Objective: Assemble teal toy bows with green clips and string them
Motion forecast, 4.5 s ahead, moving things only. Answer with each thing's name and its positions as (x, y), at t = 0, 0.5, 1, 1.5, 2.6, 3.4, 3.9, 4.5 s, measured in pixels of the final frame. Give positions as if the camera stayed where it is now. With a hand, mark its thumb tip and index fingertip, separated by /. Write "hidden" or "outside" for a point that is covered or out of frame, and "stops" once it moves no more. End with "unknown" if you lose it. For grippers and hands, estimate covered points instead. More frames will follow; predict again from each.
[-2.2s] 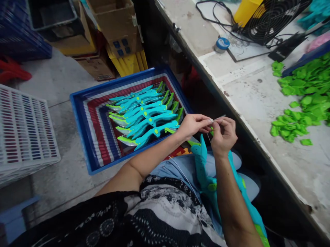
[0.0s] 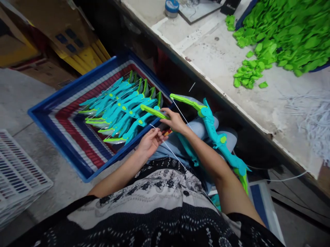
teal toy bow with green tips: (190, 152) (194, 164) (194, 163) (194, 163) (191, 164) (195, 150) (196, 152) (199, 162)
white bowstring: (174, 155) (167, 155) (167, 154) (168, 154) (174, 155) (194, 156) (195, 158) (193, 162)
left hand: (160, 128)/(160, 131) (153, 107)/(152, 109) (153, 107)/(153, 108) (154, 107)/(154, 108) (160, 104)/(158, 100) (163, 85)/(160, 87) (159, 85)/(157, 88) (161, 90)/(160, 89)
right hand: (161, 121)/(159, 111) (165, 124)/(164, 115) (165, 123)/(164, 115) (166, 123)/(165, 114) (162, 97)/(161, 98) (159, 95)/(157, 98) (160, 85)/(154, 83) (161, 86)/(158, 90)

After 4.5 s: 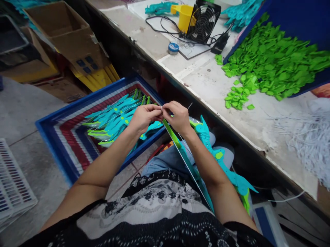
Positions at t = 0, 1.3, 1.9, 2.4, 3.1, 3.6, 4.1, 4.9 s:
teal toy bow with green tips: (219, 156) (219, 160) (212, 154) (117, 128) (119, 119) (125, 122) (110, 112) (112, 110)
teal toy bow with green tips: (196, 175) (196, 180) (203, 157) (112, 130) (115, 122) (121, 125) (107, 116) (110, 113)
white bowstring: (173, 126) (173, 126) (226, 143) (116, 112) (112, 113) (118, 116) (104, 107) (106, 105)
white bowstring: (191, 175) (178, 178) (208, 133) (110, 114) (108, 112) (115, 116) (99, 106) (104, 105)
left hand: (164, 111)/(163, 110) (184, 174)/(194, 175) (200, 144)/(201, 142) (109, 134)/(107, 125) (116, 124)/(111, 121) (122, 128)/(118, 124) (109, 118)/(101, 116) (111, 115)/(105, 112)
right hand: (164, 108)/(162, 111) (210, 157)/(213, 147) (213, 150)/(209, 148) (243, 137)/(243, 133) (202, 135)/(204, 134) (195, 134)/(198, 134) (183, 119)/(185, 119) (187, 126)/(189, 127)

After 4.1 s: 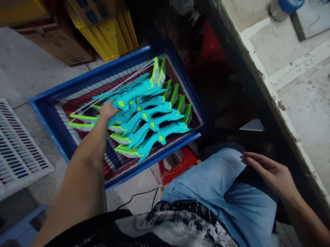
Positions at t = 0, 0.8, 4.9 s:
teal toy bow with green tips: (121, 104) (125, 98) hidden
left hand: (125, 109)/(114, 103) (126, 102)/(118, 95) unknown
right hand: (247, 160)/(244, 155) (244, 166)/(240, 162) (206, 229)/(204, 230)

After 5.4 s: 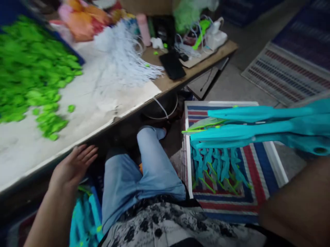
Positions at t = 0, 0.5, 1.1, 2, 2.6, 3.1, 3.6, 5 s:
teal toy bow with green tips: (183, 154) (114, 162) (117, 152) (120, 153) (120, 153) (117, 156) (126, 152) (126, 151)
pair of teal toy bows: (181, 160) (122, 176) (124, 197) (123, 193) stops
small green clip: hidden hidden hidden (94, 112) (102, 113) (111, 155) (115, 155) hidden
left hand: (82, 140)/(88, 148) outside/(2, 211) (119, 160)/(109, 149) (77, 212)/(94, 188) unknown

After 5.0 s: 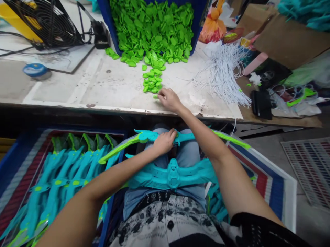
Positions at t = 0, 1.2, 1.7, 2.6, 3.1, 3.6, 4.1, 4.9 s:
teal toy bow with green tips: (174, 139) (178, 133) (178, 132) (179, 133) (180, 134) (172, 136) (177, 137) (178, 136)
white bowstring: (235, 126) (235, 126) (235, 126) (235, 126) (235, 126) (230, 127) (243, 134) (231, 134)
small green clip: (156, 97) (178, 137) (180, 136) (180, 137) (176, 136) (173, 134) (177, 135) (179, 134)
left hand: (173, 142)/(177, 133) (183, 131)/(178, 133) (182, 138)/(177, 134) (182, 138)/(177, 134) (180, 140)/(176, 134) (167, 140)/(176, 134) (214, 153)/(212, 152) (235, 154)/(235, 155)
right hand: (159, 95)/(159, 97) (179, 141)/(177, 140) (179, 139)/(179, 133) (177, 140)/(180, 126) (182, 138)/(183, 126) (227, 133)/(227, 133) (248, 150)/(245, 150) (238, 149)/(234, 149)

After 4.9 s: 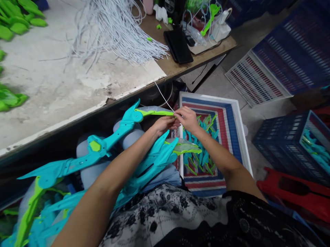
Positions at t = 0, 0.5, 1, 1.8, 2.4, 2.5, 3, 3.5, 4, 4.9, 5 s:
teal toy bow with green tips: (96, 148) (93, 149) (92, 154) (106, 139) (105, 141) (105, 141) (103, 148) (95, 165) (81, 172) (100, 153) (100, 152)
white bowstring: (165, 100) (163, 124) (110, 163) (45, 196) (51, 191) (49, 193) (43, 210) (44, 221) outside (52, 231) (56, 228)
small green clip: (95, 145) (93, 147) (90, 152) hidden hidden hidden hidden hidden hidden hidden hidden
left hand: (177, 119)/(178, 120) (145, 130)/(144, 134) outside/(4, 226) outside outside outside outside outside outside outside outside
right hand: (174, 113)/(174, 115) (174, 120)/(174, 108) (159, 116)/(157, 109) (93, 150)/(83, 148) (93, 151)/(84, 147) (93, 151)/(84, 147) (22, 184)/(6, 180) outside outside outside outside

